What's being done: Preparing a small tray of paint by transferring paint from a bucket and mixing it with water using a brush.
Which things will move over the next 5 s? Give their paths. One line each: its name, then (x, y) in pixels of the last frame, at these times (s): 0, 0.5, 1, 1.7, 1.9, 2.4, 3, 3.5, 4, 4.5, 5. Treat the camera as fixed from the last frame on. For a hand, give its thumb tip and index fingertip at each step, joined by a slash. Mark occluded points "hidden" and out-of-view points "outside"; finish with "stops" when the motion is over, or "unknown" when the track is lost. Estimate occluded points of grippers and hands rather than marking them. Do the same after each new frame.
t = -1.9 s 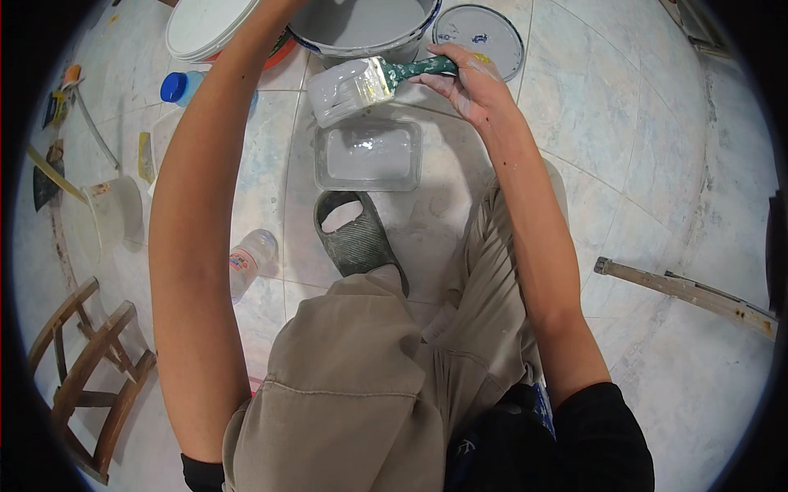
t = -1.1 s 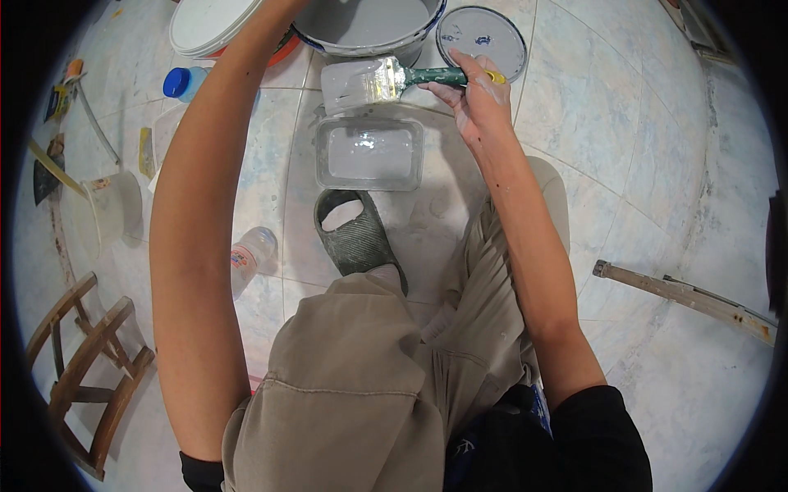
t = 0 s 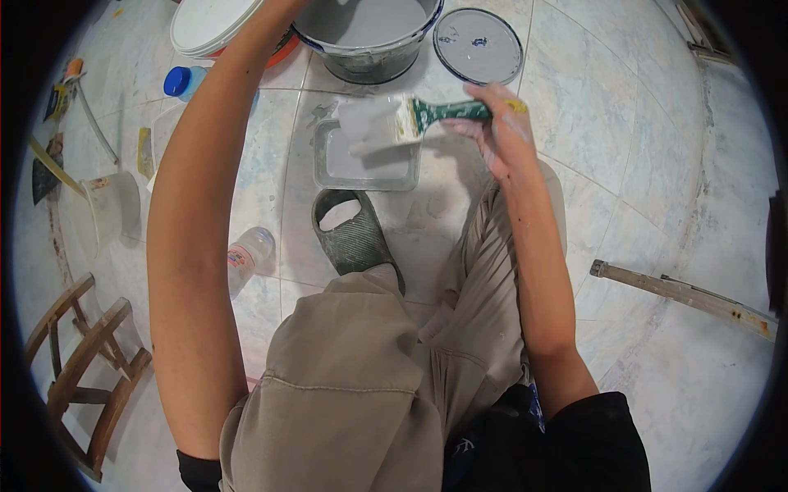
green-handled paintbrush: (426, 116) (397, 139) stops
dark paint bucket with blue rim: (367, 31) (376, 19) (368, 16) (367, 16) (375, 19) (366, 47) stops
round blue bucket lid: (478, 47) (478, 47) (478, 47) (478, 47) (478, 47) (478, 47) (478, 47) (479, 45) (497, 37) outside (365, 4)
left hand: outside outside outside outside outside outside (261, 184)/(274, 192) (257, 184)/(272, 189) (260, 183)/(275, 188) (270, 188)/(282, 195) (272, 188)/(283, 194)
right hand: (470, 85)/(478, 101) (418, 133)/(424, 129) (449, 107)/(454, 116) (464, 86)/(467, 94) (517, 62)/(527, 64) (529, 78)/(532, 79) (468, 82)/(510, 84) (483, 80)/(517, 85) (521, 61)/(520, 66) (551, 23)/(567, 13) (445, 55)/(424, 30)

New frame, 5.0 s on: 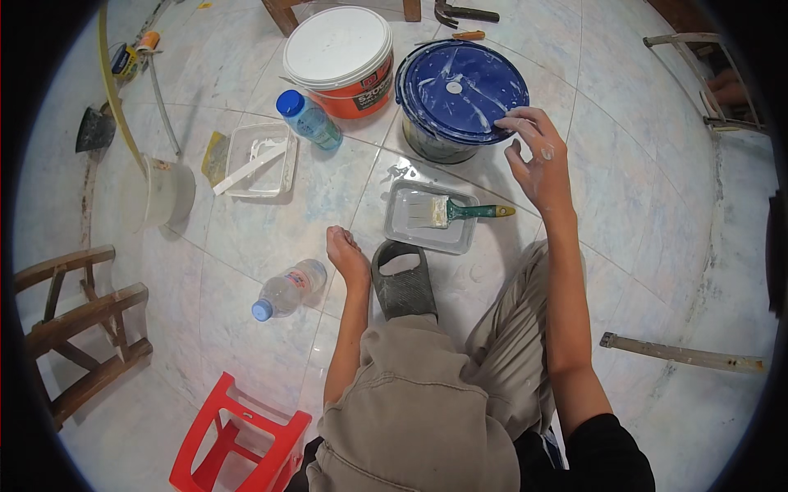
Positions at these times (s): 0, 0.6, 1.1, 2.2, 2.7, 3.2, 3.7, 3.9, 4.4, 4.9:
clear water bottle with red-and-white label: (292, 289) (292, 289) (292, 289) (292, 289) (292, 289) (292, 289) (292, 289) (292, 289) (295, 288) (319, 268)
left hand: (336, 227)/(345, 236) (385, 114)/(377, 103) (415, 96)/(399, 72) (496, 104)/(483, 44) (506, 97)/(473, 45) (495, 91)/(476, 45) (290, 132)/(271, 132) (333, 177)/(329, 176) (307, 291)/(267, 288) (337, 280)/(313, 255)
right hand: (514, 146)/(504, 124) (512, 137)/(519, 108) (503, 134)/(515, 99) (499, 119)/(516, 84) (502, 113)/(514, 84) (500, 111)/(514, 82) (517, 135)/(531, 116) (511, 145)/(525, 123) (509, 152)/(516, 136) (474, 213)/(490, 215)

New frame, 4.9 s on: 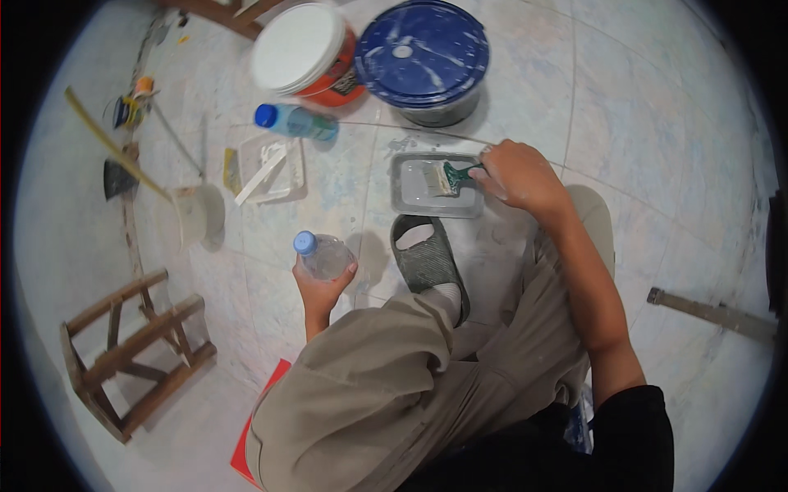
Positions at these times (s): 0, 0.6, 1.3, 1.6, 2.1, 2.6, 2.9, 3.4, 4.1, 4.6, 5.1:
green-handled paintbrush: (458, 177) (479, 175) (471, 169) (435, 170) (392, 160) (396, 150) stops
clear water bottle with red-and-white label: (324, 257) (375, 240) (384, 239) (376, 242) (374, 246) (380, 244) (337, 248) (338, 211) (432, 199) (447, 181) (456, 174)
left hand: (352, 263)/(327, 243) (394, 261)/(363, 233) (406, 261)/(374, 228) (399, 264)/(367, 229) (400, 268)/(370, 237) (404, 268)/(375, 233) (372, 275)/(348, 229) (285, 235)/(314, 183) (376, 189)/(380, 169) (392, 180)/(390, 181) (385, 185)/(383, 187)
right hand: (476, 174)/(495, 173) (499, 170)/(521, 178) (486, 174)/(495, 164) (453, 174)/(453, 159) (407, 166)/(408, 152) (427, 154)/(425, 129) (419, 252)/(419, 209) (410, 245)/(398, 193) (446, 245)/(434, 175) (465, 224)/(460, 164) (477, 218)/(466, 156)

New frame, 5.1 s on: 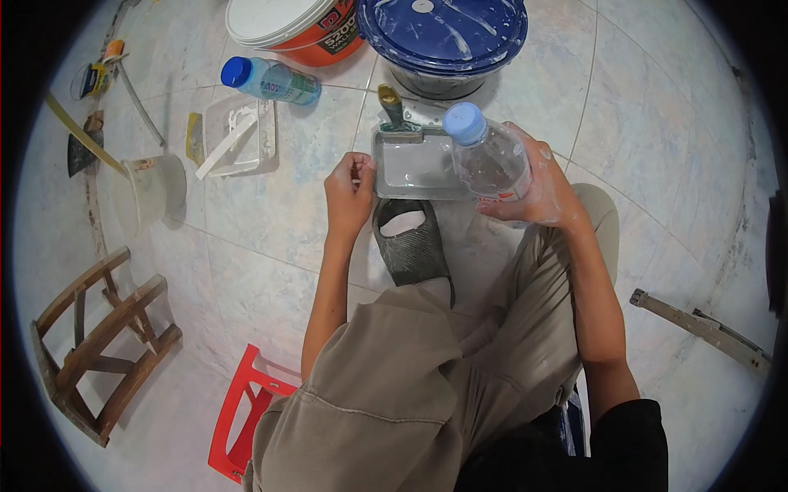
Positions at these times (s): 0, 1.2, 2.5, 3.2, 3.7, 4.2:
clear water bottle with red-and-white label: (494, 166) (428, 205) (400, 183) (408, 174) (428, 177) (434, 142)
left hand: (373, 161)/(370, 162) (280, 217)/(288, 212) (278, 235)/(280, 241) stops
right hand: (486, 210)/(479, 138) (424, 241)/(416, 176) (414, 199)/(398, 159) (426, 192)/(409, 150) (451, 196)/(419, 143) (452, 163)/(422, 108)

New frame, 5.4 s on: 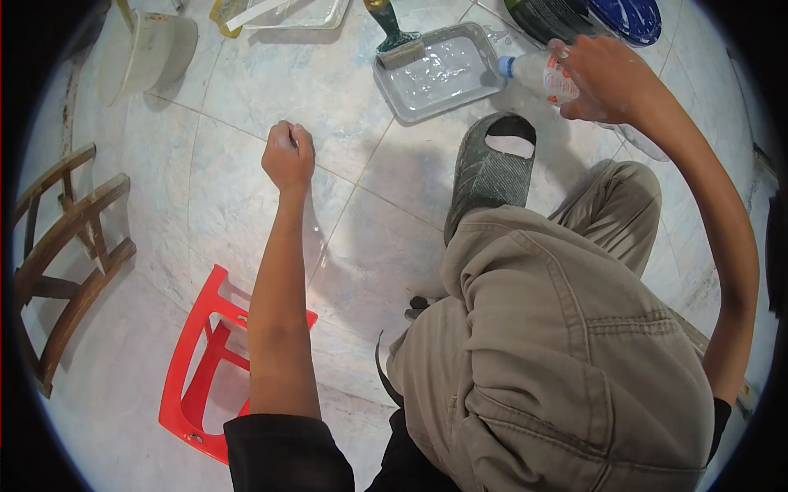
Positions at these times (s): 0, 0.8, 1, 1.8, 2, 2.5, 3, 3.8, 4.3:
green-handled paintbrush: (394, 34) (394, 34) (394, 34) (394, 34) (394, 34) (394, 34) (394, 34) (404, 46) (505, 49)
clear water bottle with red-and-white label: (564, 77) (581, 91) (577, 88) (565, 101) (601, 94) (624, 88) (636, 91) stops
right hand: (575, 109)/(562, 48) (595, 112)/(583, 63) (589, 106)/(571, 52) (569, 132)/(561, 66) (582, 117)/(595, 52) (616, 95)/(638, 71) (611, 131)/(626, 126) (429, 49)/(425, 28) (518, 57)/(528, 33)

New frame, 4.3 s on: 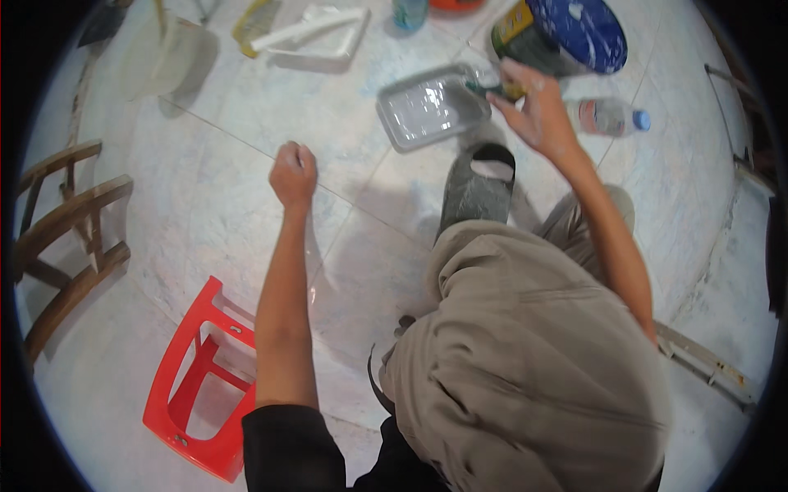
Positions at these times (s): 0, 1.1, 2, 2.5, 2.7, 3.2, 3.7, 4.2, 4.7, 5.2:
green-handled paintbrush: (483, 90) (463, 102) (451, 107) (498, 119) (493, 126) (502, 106) (485, 127) (503, 115) (485, 102) (475, 130)
clear plastic tray of grey paint: (432, 107) (455, 100) (472, 96) (479, 115) (473, 125) (495, 126) (490, 112) (510, 107) (506, 98) (483, 100)
left hand: (303, 146)/(300, 155) (420, 149)/(371, 105) (443, 148)/(382, 99) (406, 170)/(384, 121) (386, 139)/(409, 115) (422, 100)/(454, 98) (403, 90)/(447, 91) (409, 64)/(447, 73) (410, 64)/(451, 75) (390, 66)/(431, 73)
right hand: (492, 96)/(501, 75) (485, 91)/(495, 93) (481, 107)/(499, 103) (548, 119)/(557, 93) (547, 127)/(560, 94) (545, 125)/(563, 93) (533, 138)/(540, 117) (546, 93)/(542, 91) (527, 126)/(526, 114) (525, 132)/(522, 116)

